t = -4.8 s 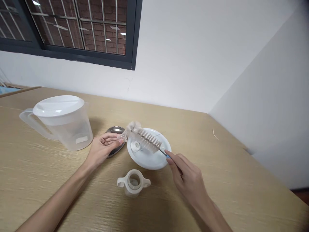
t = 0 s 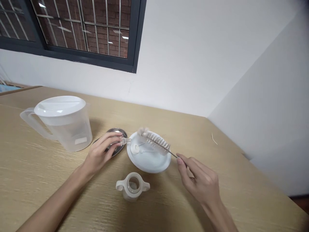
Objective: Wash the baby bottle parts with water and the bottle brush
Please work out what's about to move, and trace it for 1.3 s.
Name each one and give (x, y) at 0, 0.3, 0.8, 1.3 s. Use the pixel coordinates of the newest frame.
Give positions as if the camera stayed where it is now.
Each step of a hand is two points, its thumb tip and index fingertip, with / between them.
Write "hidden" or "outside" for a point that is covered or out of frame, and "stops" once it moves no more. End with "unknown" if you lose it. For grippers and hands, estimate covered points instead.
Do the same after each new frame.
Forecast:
bottle brush with white bristles: (157, 143) (150, 145) (152, 144) (154, 141)
left hand: (117, 144)/(123, 141) (120, 145)/(122, 139) (123, 144)/(121, 138) (120, 137)/(126, 138)
right hand: (180, 162)/(176, 157) (174, 164)/(171, 156) (172, 162)/(170, 154) (177, 165)/(172, 155)

